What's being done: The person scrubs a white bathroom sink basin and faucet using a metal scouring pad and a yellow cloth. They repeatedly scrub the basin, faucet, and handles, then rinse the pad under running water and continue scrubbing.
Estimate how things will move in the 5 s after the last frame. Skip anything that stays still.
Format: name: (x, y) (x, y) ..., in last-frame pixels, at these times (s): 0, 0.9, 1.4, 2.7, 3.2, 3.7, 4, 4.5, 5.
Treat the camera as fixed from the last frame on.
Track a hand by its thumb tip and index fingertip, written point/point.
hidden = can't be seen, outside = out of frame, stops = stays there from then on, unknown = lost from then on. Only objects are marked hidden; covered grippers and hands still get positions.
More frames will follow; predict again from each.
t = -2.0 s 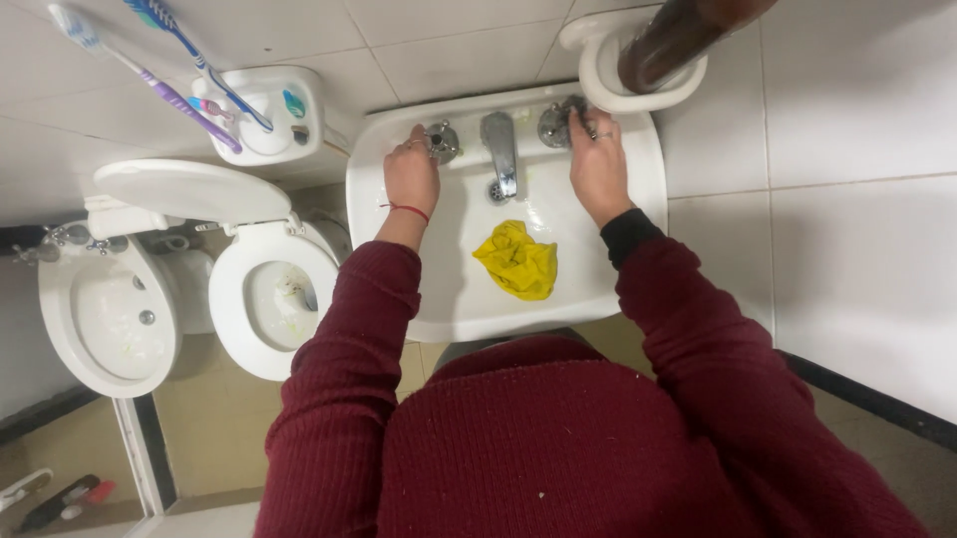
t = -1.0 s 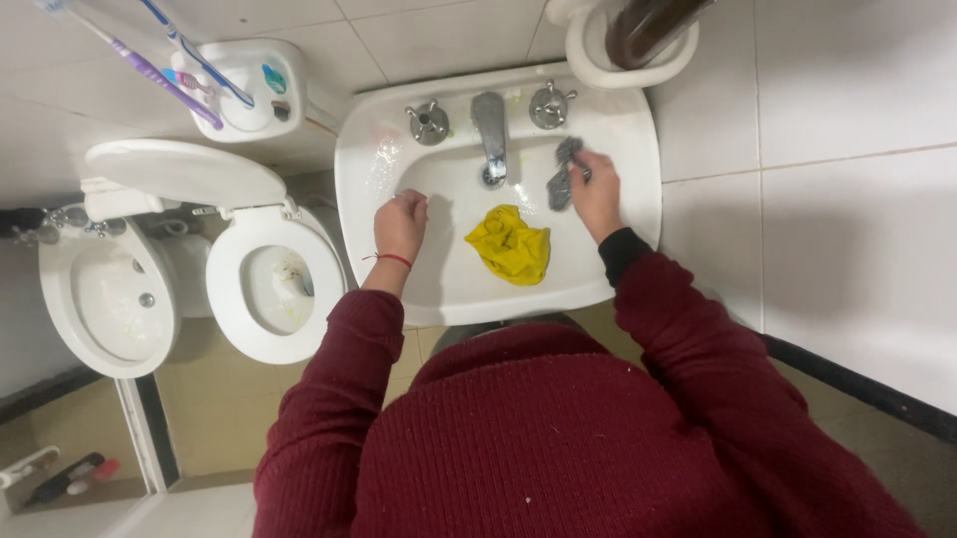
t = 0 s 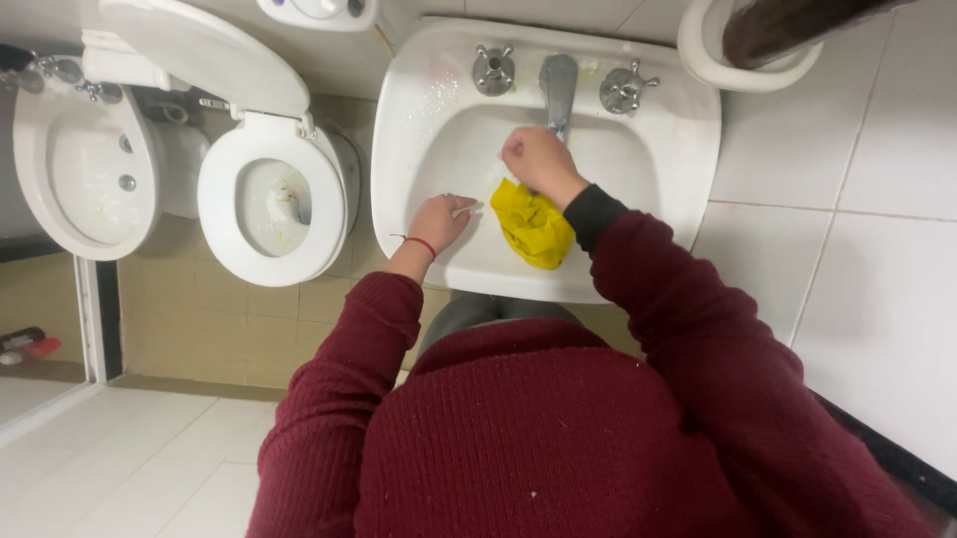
metal scouring pad: (538, 162) (524, 173) (533, 155) (563, 144) (496, 165) (503, 172) (502, 169) (524, 171) (587, 152)
chrome cross tap handle: (493, 69) (493, 69) (493, 69) (493, 69) (503, 64) (514, 59) stops
chrome cross tap handle: (625, 90) (625, 90) (625, 90) (646, 80) stops
left hand: (465, 213)/(474, 203) (452, 218)/(454, 216) (450, 225)/(451, 221) (555, 144)/(551, 141) (488, 164)/(481, 162) (497, 172)/(487, 170) (500, 168)/(485, 154) (520, 167)/(510, 163) (561, 144)/(554, 131)
right hand: (506, 154)/(506, 154) (514, 123)/(484, 111) (528, 157)/(549, 142) (656, 88)/(663, 77) (522, 58)/(512, 46) (545, 64)/(503, 34) (565, 177)/(563, 182) (563, 136)/(560, 138) (579, 157)/(592, 153)

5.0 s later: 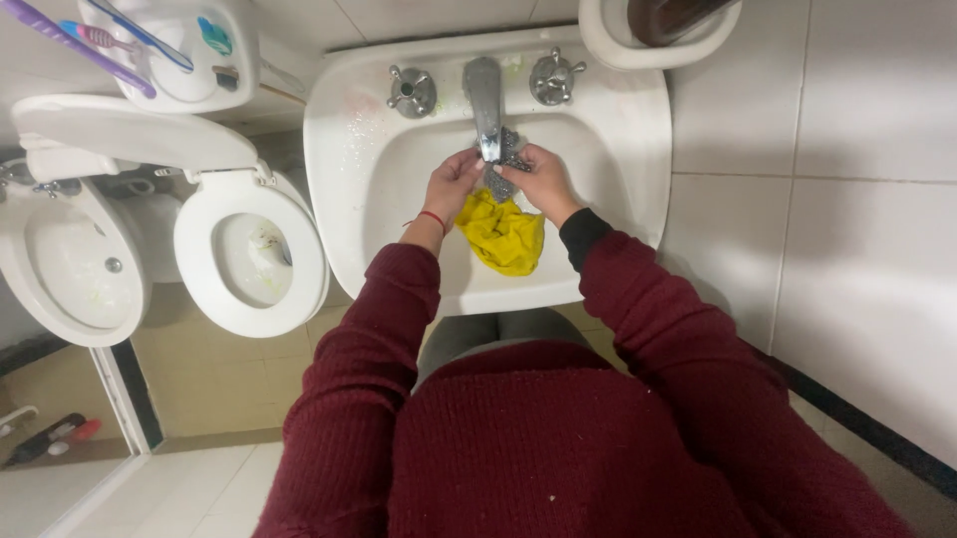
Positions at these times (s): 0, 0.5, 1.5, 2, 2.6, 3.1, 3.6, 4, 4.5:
metal scouring pad: (505, 167) (529, 178) (630, 97) (637, 99) (538, 240) (557, 162) (563, 215) (587, 204) (590, 178)
yellow cloth: (501, 233) (501, 233) (501, 233) (497, 231) (411, 232) (405, 236) (405, 228) (407, 226) (412, 223)
left hand: (480, 164)/(473, 151) (475, 161)/(477, 155) (472, 188)/(477, 188) (511, 265)/(527, 224) (425, 272)/(409, 257) (411, 275)/(392, 255) (409, 267)/(392, 249) stops
right hand: (500, 173)/(513, 165) (524, 179)/(532, 161) (594, 120)/(614, 75) (609, 121)/(616, 82) (531, 260)/(522, 233) (560, 185)/(540, 159) (551, 248)/(549, 217) (564, 248)/(576, 206) (573, 223)/(580, 179)

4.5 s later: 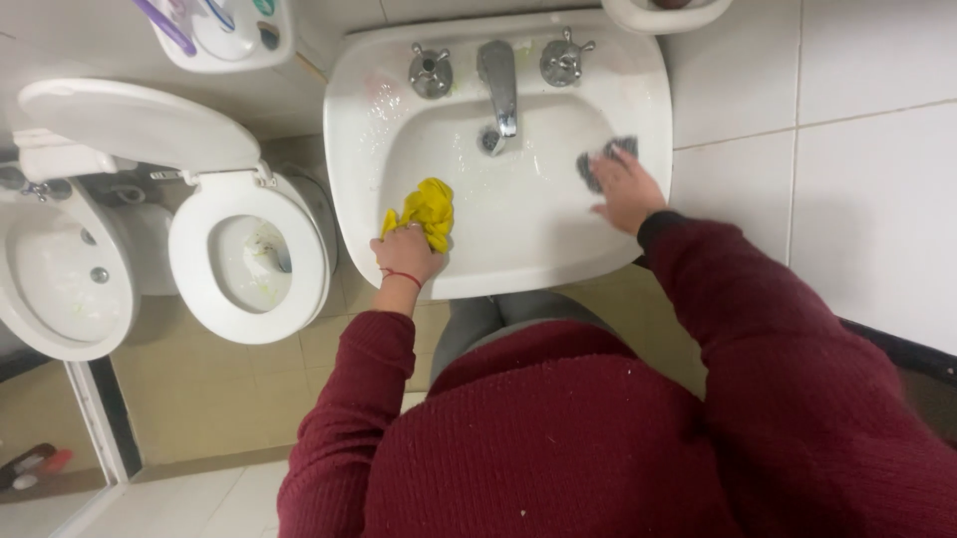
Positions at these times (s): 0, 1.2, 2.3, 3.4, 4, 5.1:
metal scouring pad: (607, 163) (580, 120) (582, 126) (478, 161) (387, 137) (384, 111)
yellow cloth: (425, 214) (433, 218) (430, 225) (454, 241) (432, 237) (432, 237)
left hand: (431, 249)/(414, 230) (438, 262)/(431, 233) (436, 266)/(431, 234) (431, 242)/(431, 231) (388, 258)/(392, 246) (334, 229)/(319, 206)
right hand: (591, 208)/(597, 165) (573, 171)/(573, 124) (568, 168)/(570, 131) (490, 150)/(496, 147) (369, 166)/(380, 124) (377, 167)/(377, 117)

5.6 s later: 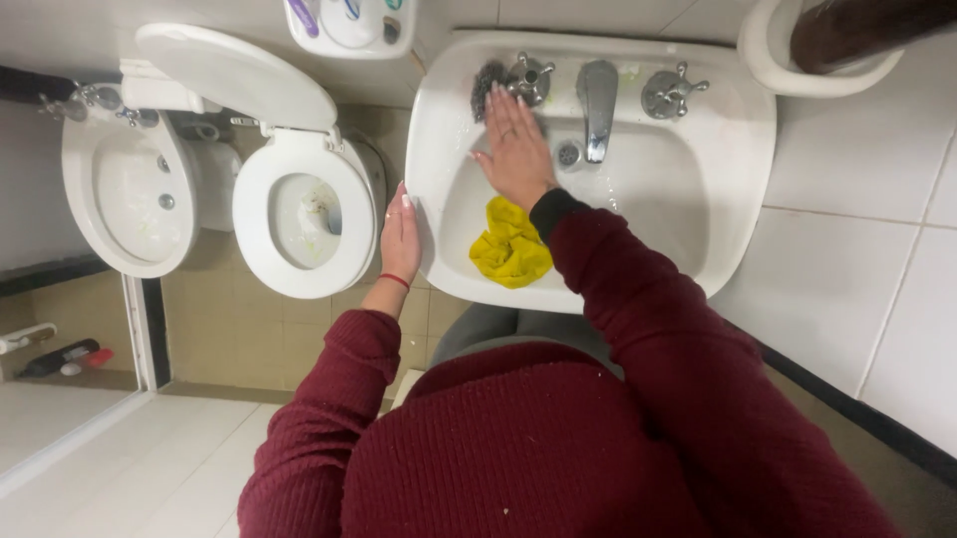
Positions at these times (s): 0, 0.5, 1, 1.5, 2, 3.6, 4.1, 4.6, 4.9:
metal scouring pad: (493, 93) (483, 82) (443, 150) (565, 70) (571, 67) (572, 72) (565, 68) (561, 83) (550, 136)
left hand: (405, 203)/(403, 185) (403, 203)/(397, 188) (408, 182)/(402, 177) (476, 172)/(465, 132) (468, 186)/(458, 147) (448, 207)/(442, 158) stops
right hand: (471, 154)/(491, 101) (456, 139)/(482, 81) (465, 173)/(442, 150) (579, 106)/(573, 68) (551, 108)/(557, 65) (565, 108)/(555, 71) (558, 107)/(552, 66) (548, 113)/(542, 89) (552, 153)/(526, 134)

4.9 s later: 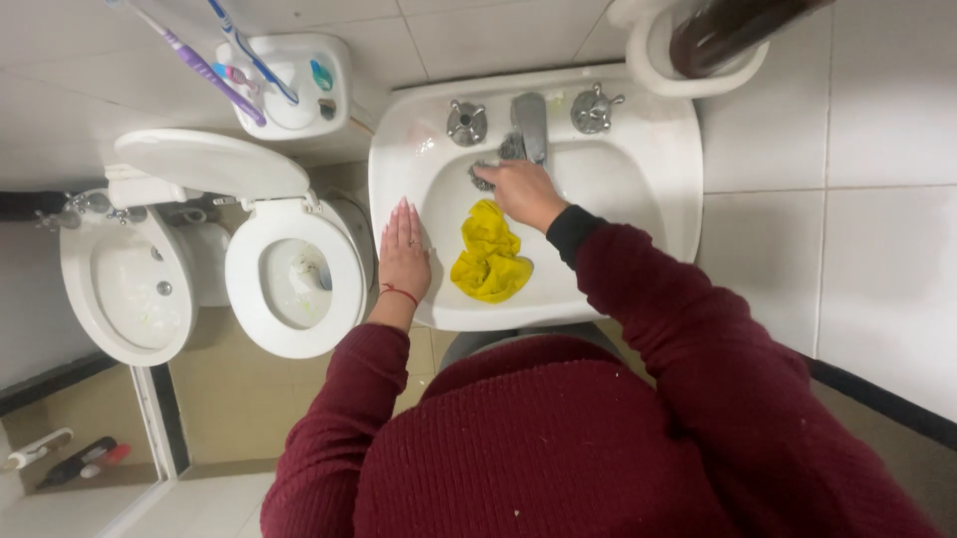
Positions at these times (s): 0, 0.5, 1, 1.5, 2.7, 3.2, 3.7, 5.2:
metal scouring pad: (498, 163) (557, 85) (546, 111) (548, 107) (572, 107) (573, 90) (571, 100) (569, 202)
left hand: (425, 248)/(412, 203) (431, 217)/(417, 173) (428, 217)/(419, 172) (426, 217)/(420, 172) (427, 216)/(418, 170) (426, 217)/(420, 171) (425, 218)/(420, 173) (481, 146)/(479, 143)
right hand: (503, 178)/(476, 166) (581, 115)/(557, 80) (531, 146)/(513, 117) (507, 143)/(514, 121) (565, 142)/(558, 105) (559, 121)/(561, 82) (560, 142)/(556, 101) (561, 200)/(568, 176)

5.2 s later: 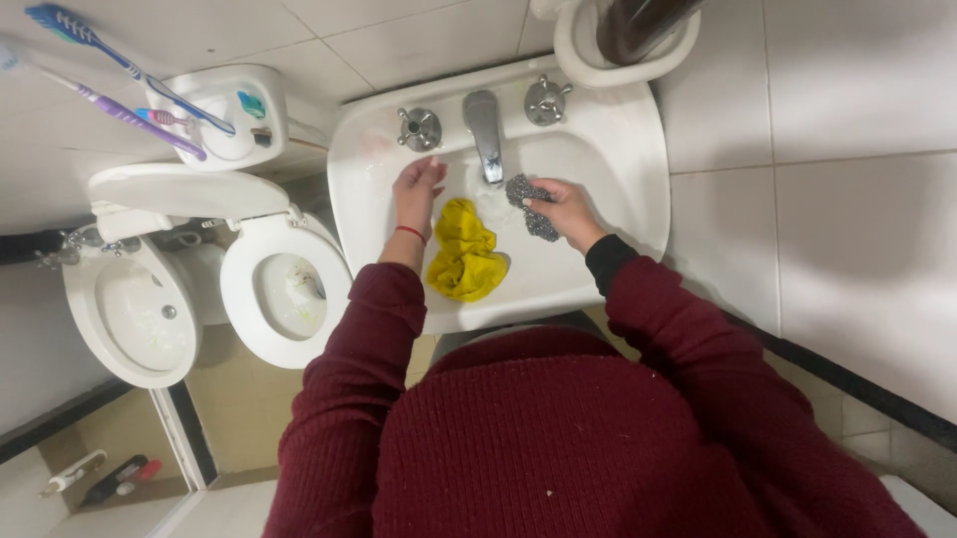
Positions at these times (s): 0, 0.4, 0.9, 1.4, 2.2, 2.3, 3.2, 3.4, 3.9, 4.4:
metal scouring pad: (532, 206) (534, 203) (538, 205) (540, 201) (534, 208) (533, 209) (544, 211) (569, 215) (591, 216) (539, 197)
chrome cross tap handle: (546, 102) (546, 102) (546, 102) (546, 102) (546, 102) (546, 102) (546, 102) (569, 100) (571, 94) (561, 104)
left hand: (437, 161)/(438, 158) (436, 145)/(413, 152) (412, 136)/(414, 122) (420, 126)/(425, 129) (438, 139)/(409, 137) (435, 139)/(411, 135) (510, 109)/(508, 75) (560, 121)/(569, 69) (575, 105)/(562, 85) (483, 149)/(479, 132)
right hand: (523, 206)/(529, 181) (528, 201)/(534, 177) (534, 202)/(535, 180) (534, 199)/(537, 179) (528, 207)/(530, 185) (527, 209)/(529, 187) (543, 209)/(539, 190) (568, 212)/(562, 195) (588, 215)/(584, 198) (531, 200)/(530, 173)

